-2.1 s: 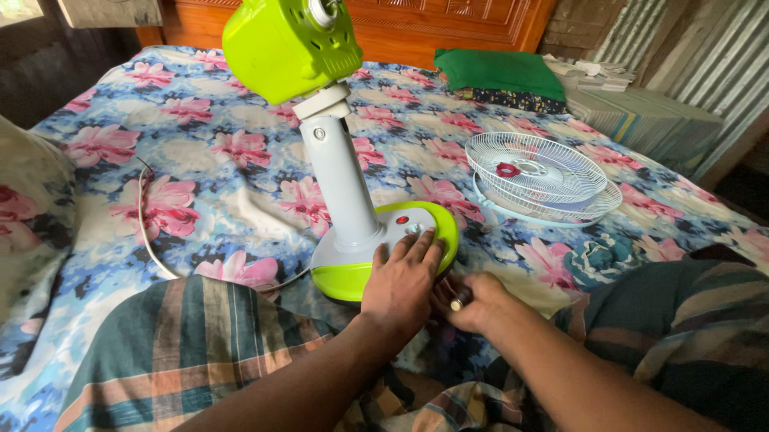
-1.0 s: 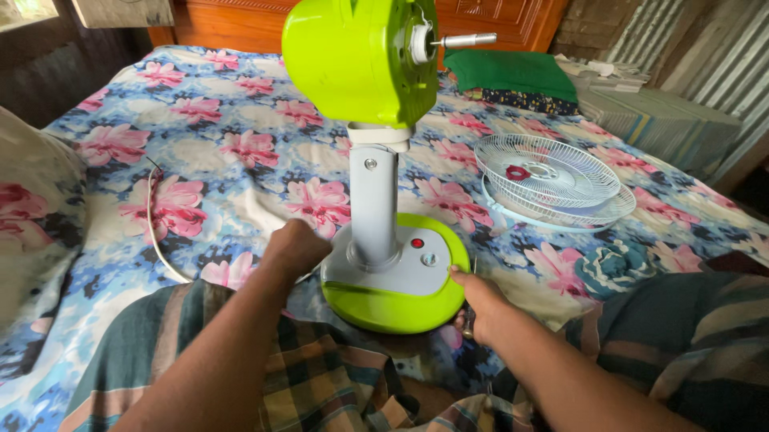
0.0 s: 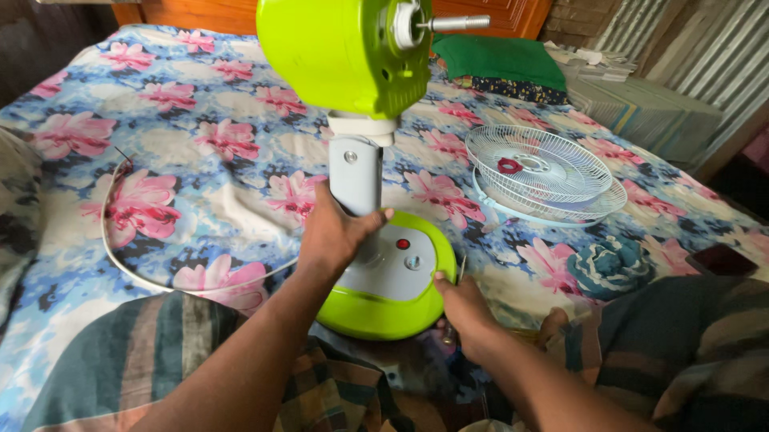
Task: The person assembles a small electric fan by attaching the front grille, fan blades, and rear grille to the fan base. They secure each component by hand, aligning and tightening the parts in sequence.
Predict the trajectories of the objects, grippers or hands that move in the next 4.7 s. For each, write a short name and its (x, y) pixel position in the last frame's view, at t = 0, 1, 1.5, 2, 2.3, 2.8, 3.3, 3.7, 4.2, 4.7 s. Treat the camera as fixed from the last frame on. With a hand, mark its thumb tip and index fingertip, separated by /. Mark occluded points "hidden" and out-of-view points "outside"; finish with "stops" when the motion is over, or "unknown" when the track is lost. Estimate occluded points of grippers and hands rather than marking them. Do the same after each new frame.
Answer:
green and white table fan body: (356, 180) (347, 154) (346, 129) stops
white wire rear grille: (537, 166) (537, 166) (537, 166) (537, 166) (537, 166) (537, 166) (537, 166) (548, 148) (562, 148) (492, 175)
dark red lock nut: (508, 166) (508, 166) (508, 166) (508, 166) (508, 166) (508, 166) (508, 166) (508, 166) (540, 153) (462, 172)
clear-handled screwdriver: (454, 310) (410, 295) (411, 312) (388, 321) (374, 326) (351, 335) (383, 336) stops
left hand: (387, 216)/(337, 189) (359, 199)/(329, 172) (339, 305)/(326, 289) (452, 350)/(447, 343) (407, 326)/(403, 318) (365, 302)/(353, 295) (344, 324)/(329, 312) (382, 309)/(356, 318) (399, 254)/(390, 256) (410, 190)/(408, 216)
right hand: (437, 273)/(437, 293) (388, 278)/(389, 283) (391, 309)/(381, 310) (365, 372)/(347, 359) (387, 389)/(375, 381) (365, 360)/(360, 355) (429, 246)/(428, 245) (570, 178)/(561, 183) (580, 191)/(561, 192) (503, 235)/(483, 232)

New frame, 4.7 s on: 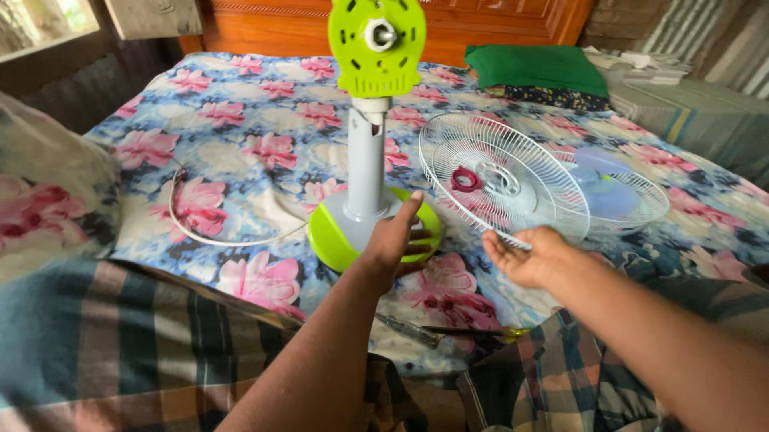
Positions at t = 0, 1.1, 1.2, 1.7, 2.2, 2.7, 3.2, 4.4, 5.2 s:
white wire rear grille: (500, 181) (476, 237) (476, 233) (495, 180) (459, 44) (390, 42) (371, 33) (366, 46) (353, 39)
dark red lock nut: (465, 180) (515, 303) (520, 285) (620, 219) (644, 183) (566, 117) (526, 60) (504, 158) (418, 92)
left hand: (417, 197)/(421, 221) (413, 241)/(415, 234) (413, 242)/(414, 232) (381, 185)/(395, 155) (277, 105)/(290, 60) (250, 98)/(249, 97) (261, 67)/(250, 64) (263, 68)/(259, 67) (259, 78)/(256, 74)
right hand: (516, 236)/(496, 234) (492, 293)/(500, 266) (501, 263)/(508, 255) (624, 189)/(634, 183) (638, 107)/(598, 114) (556, 56)/(547, 41) (519, 8)/(521, 13) (546, 124)/(536, 132) (442, 60)/(449, 59)

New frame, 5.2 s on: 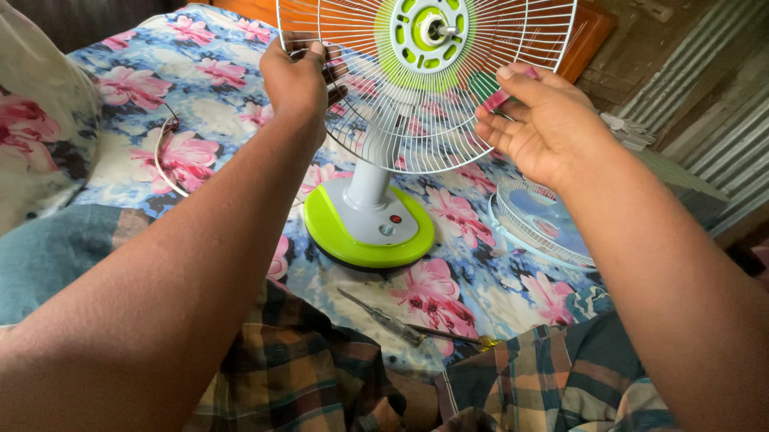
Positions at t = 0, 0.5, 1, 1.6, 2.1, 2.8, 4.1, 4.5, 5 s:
dark red lock nut: (507, 89) (497, 88) (450, 19) (424, 26) (424, 25) (422, 26) (427, 29) (436, 28) (430, 25)
left hand: (318, 44)/(316, 39) (321, 51)/(319, 50) (318, 51)/(316, 50) (314, 54)/(312, 52) (313, 55)/(310, 52) (313, 56)/(314, 55) (317, 56)/(317, 55) stops
right hand: (506, 70)/(508, 71) (503, 79)/(505, 66) (445, 43)/outside (413, 42)/outside (410, 54)/outside (414, 48)/(438, 11) (416, 60)/outside (421, 62)/(454, 49) (418, 45)/(460, 24)

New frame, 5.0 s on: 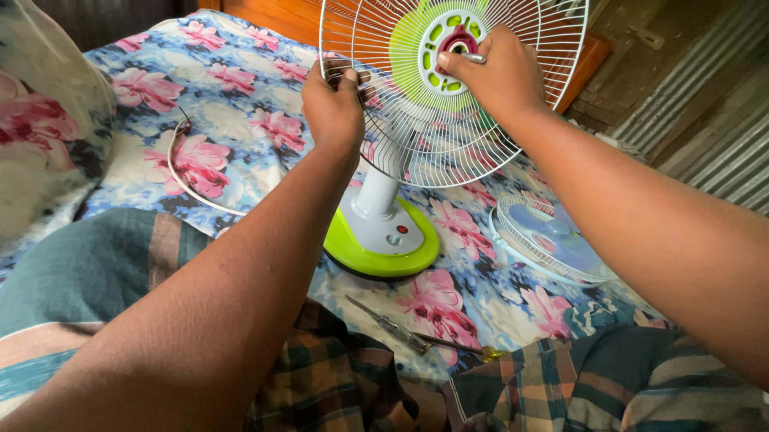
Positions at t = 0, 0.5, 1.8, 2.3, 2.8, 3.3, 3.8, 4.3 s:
right hand: (445, 68)/(486, 52) (444, 49)/(473, 49) (481, 41)/(465, 89) (464, 28)/(481, 79) (481, 37)/(472, 87) (481, 62)/(448, 82) (458, 39)/(490, 79) (475, 37)/(475, 91)

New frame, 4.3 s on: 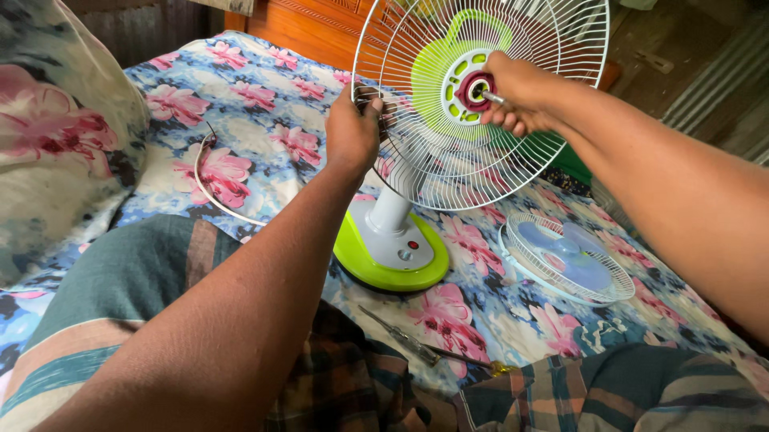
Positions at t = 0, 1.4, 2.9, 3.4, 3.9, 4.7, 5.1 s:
green and white table fan body: (401, 174) (401, 174) (416, 183) (415, 175) (412, 167) (414, 166) (415, 160)
white wire rear grille: (476, 88) (472, 93) (508, 127) (492, 113) (485, 106) (481, 92) (477, 85)
left hand: (378, 102)/(376, 98) (390, 144)/(387, 146) (415, 103)/(397, 100) outside/(424, 39) outside/(404, 21) outside/(398, 18) outside/(380, 8)
right hand: (487, 69)/(486, 118) (536, 162)/(549, 165) unknown

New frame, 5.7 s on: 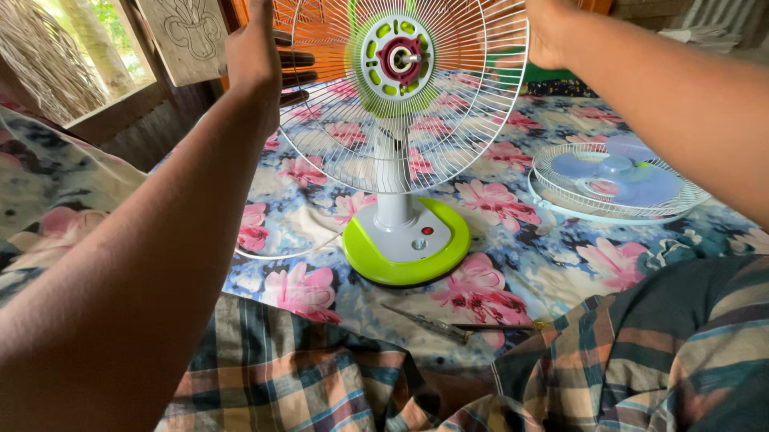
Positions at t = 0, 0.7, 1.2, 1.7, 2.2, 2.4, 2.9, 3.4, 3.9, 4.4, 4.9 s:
white wire rear grille: (398, 58) (390, 77) (390, 77) (390, 77) (387, 73) (390, 75) (389, 87) stops
left hand: outside/(280, 36) (394, 266)/(373, 267) (375, 266)/(361, 266) (377, 270)/(362, 264) (406, 298)/(380, 242) (404, 299)/(382, 243) (389, 296)/(377, 241) (387, 296)/(379, 240) (388, 296)/(379, 240) (390, 293)/(377, 241) (412, 274)/(401, 250)
right hand: outside/(492, 24) (452, 236)/(459, 216) (439, 254)/(452, 262) (452, 253)/(455, 236) (481, 140)/(469, 138) (479, 135)/(465, 131) (476, 144)/(465, 148) (472, 132)/(465, 152) (473, 146)/(474, 158) (480, 161)/(477, 179) (592, 199)/(605, 181)

